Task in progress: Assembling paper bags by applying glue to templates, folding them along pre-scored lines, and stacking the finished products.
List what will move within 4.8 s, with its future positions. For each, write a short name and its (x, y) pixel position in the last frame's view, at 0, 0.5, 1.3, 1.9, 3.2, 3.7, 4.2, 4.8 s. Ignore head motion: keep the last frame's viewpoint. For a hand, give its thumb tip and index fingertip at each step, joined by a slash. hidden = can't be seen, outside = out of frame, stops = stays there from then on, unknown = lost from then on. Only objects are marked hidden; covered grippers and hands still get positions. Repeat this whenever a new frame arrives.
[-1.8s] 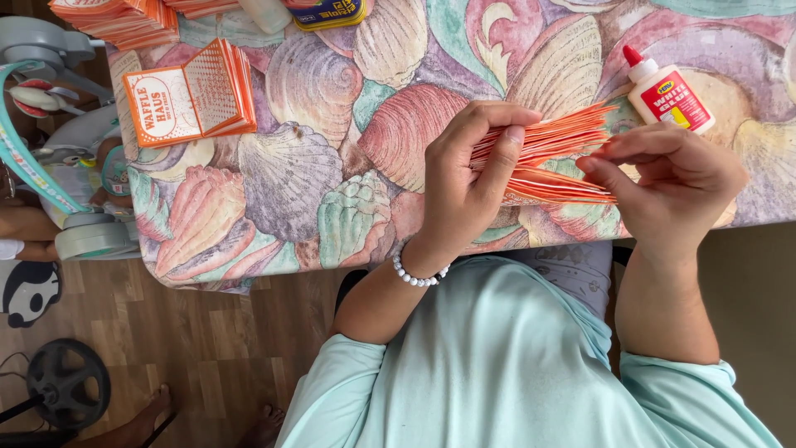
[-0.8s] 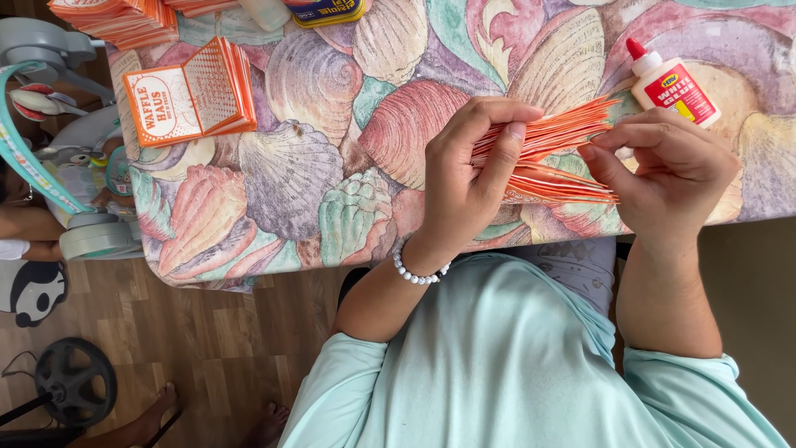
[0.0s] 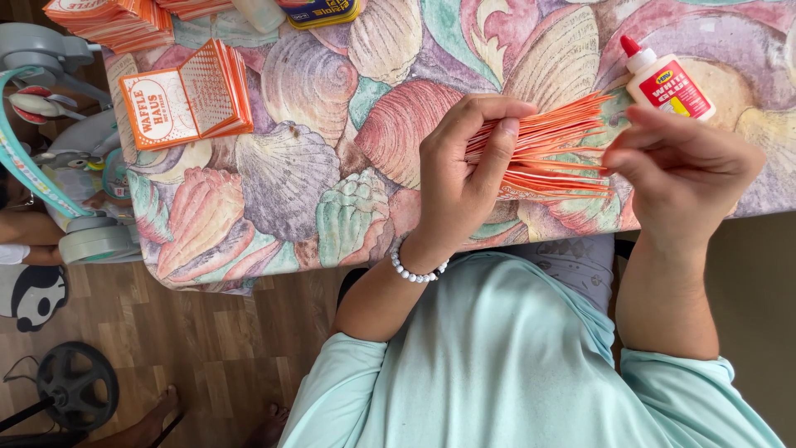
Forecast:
flat stack of orange Waffle Haus paper bags: (541, 149) (528, 138) (544, 139) (544, 139) (506, 136) (503, 133) (482, 146) (490, 137)
left hand: (507, 119)/(528, 112) (442, 134)/(472, 72) (469, 125)/(515, 96) (559, 170)/(533, 85) (430, 133)/(441, 124) (425, 132)/(442, 135) (475, 208)/(407, 92) (458, 200)/(473, 82)
right hand: (616, 148)/(635, 111) (545, 165)/(622, 50) (534, 143)/(576, 70) (540, 132)/(550, 85) (541, 146)/(621, 65) (531, 142)/(564, 80) (527, 136)/(538, 79) (528, 132)/(554, 61)

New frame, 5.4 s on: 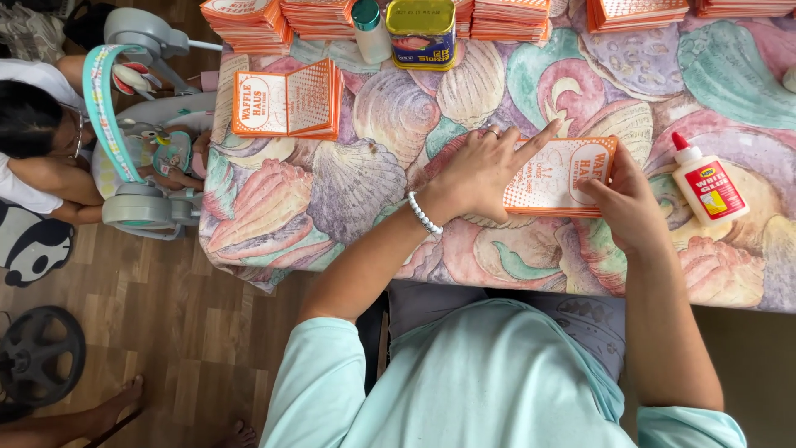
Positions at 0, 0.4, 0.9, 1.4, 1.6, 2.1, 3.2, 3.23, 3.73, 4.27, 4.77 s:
flat stack of orange Waffle Haus paper bags: (550, 177) (556, 173) (421, 177) (211, 205) (242, 178) (266, 174) (268, 164) (267, 164) (282, 169) (303, 175) (389, 163)
bent stack of orange Waffle Haus paper bags: (287, 102) (287, 102) (287, 102) (287, 102) (286, 103) (284, 86) stops
left hand: (519, 226)/(558, 122) (540, 233)/(541, 113) (397, 193)/(382, 190) (210, 226)/(200, 206) (241, 196)/(229, 185) (257, 188)/(248, 185) (294, 209)/(224, 144) (294, 211)/(225, 145) (307, 209)/(237, 144) (308, 231)/(263, 142) (358, 215)/(372, 119)
right hand: (580, 179)/(588, 139) (585, 179)/(613, 117) (454, 138)/(458, 50) (312, 119)/(315, 77) (318, 166)/(311, 61) (306, 121)/(301, 45) (437, 178)/(429, 115) (445, 179)/(440, 115) (580, 16)/outside (586, 30)/(646, 11) (429, 64)/outside

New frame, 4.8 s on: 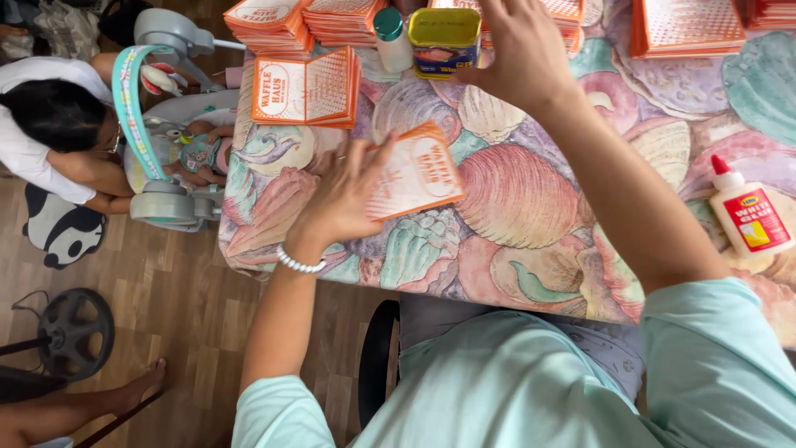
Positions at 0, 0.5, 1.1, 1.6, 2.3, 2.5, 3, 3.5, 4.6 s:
flat stack of orange Waffle Haus paper bags: (408, 175) (430, 168) (450, 83) (452, 91) (458, 91) (443, 87) (451, 101) (462, 79) (424, 92)
small white bottle with green cap: (392, 40) (397, 43) (653, 63) stops
blue luncheon meat can with gold lid: (445, 42) (455, 47) (702, 91) (718, 82) stops
left hand: (374, 225)/(392, 132) (403, 225)/(430, 124) (445, 151)/(402, 46) (476, 129)/(371, 99) (419, 124)/(423, 120) (410, 119)/(418, 118) (426, 117)/(425, 124) (444, 148)/(436, 68) (420, 162)/(400, 98)
right hand: (453, 75)/outside (395, 72)/(396, 19) (639, 92)/(682, 40) (454, 118)/(460, 95) (477, 122)/(481, 86) (469, 126)/(470, 116) (471, 119)/(476, 94) (482, 99)/(475, 84) (441, 113)/(450, 83)

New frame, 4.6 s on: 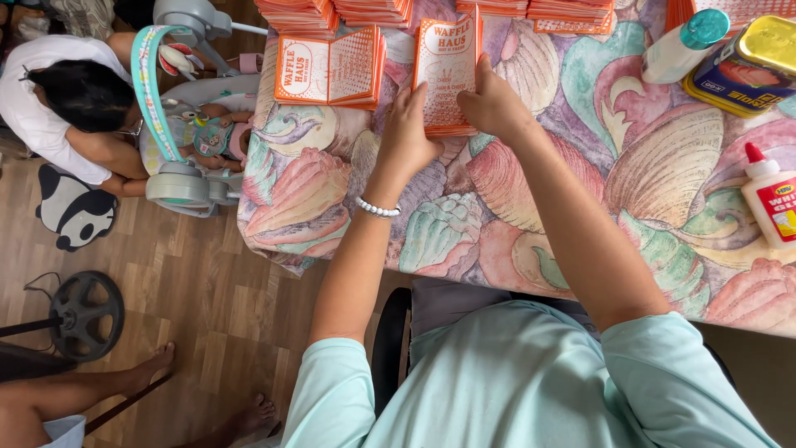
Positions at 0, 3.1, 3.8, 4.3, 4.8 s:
flat stack of orange Waffle Haus paper bags: (448, 75) (434, 84) stops
small white bottle with green cap: (684, 47) (684, 47) (676, 53) (649, 34) (645, 15)
blue luncheon meat can with gold lid: (746, 67) (746, 67) (769, 55) outside outside
right hand: (467, 94)/(476, 64) (551, 39)/(565, 7) (761, 90)/outside outside outside

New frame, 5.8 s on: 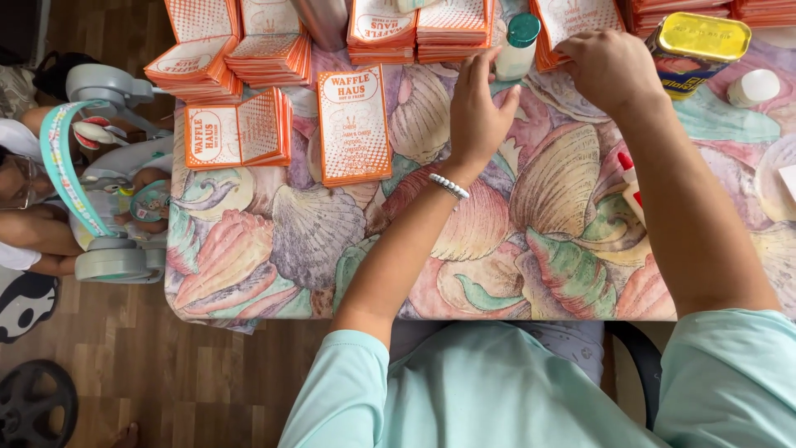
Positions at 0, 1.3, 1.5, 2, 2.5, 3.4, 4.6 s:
flat stack of orange Waffle Haus paper bags: (354, 126) (354, 126) (354, 126) (355, 118) (339, 121) (335, 142) (335, 142)
small white bottle with green cap: (517, 47) (416, 87) (412, 82) (404, 120) stops
thick creased stack of orange Waffle Haus paper bags: (577, 25) (553, 129) (553, 124) (556, 115) (554, 113) (495, 180) (554, 234)
left hand: (515, 84)/(499, 49) (433, 96)/(410, 56) (420, 93)/(393, 34) (406, 146)/(320, 94) (382, 145)/(296, 91) (503, 190)/(480, 157) (486, 233)/(511, 251)
right hand: (570, 58)/(557, 49) (537, 199)/(543, 189) (543, 191)/(547, 178) (531, 186)/(548, 173) (527, 185)/(541, 159) (466, 236)/(555, 165) (547, 267)/(567, 277)

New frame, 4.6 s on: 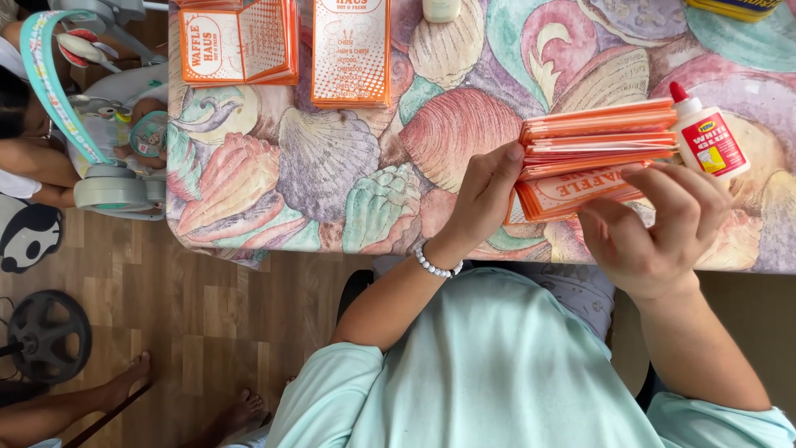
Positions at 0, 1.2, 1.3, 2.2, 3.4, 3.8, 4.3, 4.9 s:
thick creased stack of orange Waffle Haus paper bags: (595, 156) (586, 148) (585, 148) (564, 136) (516, 138) (563, 111) (553, 111) (539, 108)
left hand: (518, 152)/(540, 180) (538, 152)/(551, 154) (538, 153)/(549, 159) (525, 133)/(509, 167) (455, 125)/(476, 129) (515, 149)/(510, 175) (531, 150)/(507, 169) (526, 159)/(547, 148)
right hand: (583, 192)/(603, 206) (604, 187)/(598, 215) (587, 182)/(594, 197) (567, 167)/(587, 153) (527, 245)/(619, 209) (523, 217)/(589, 163) (568, 141)/(582, 182) (567, 133)/(602, 166)

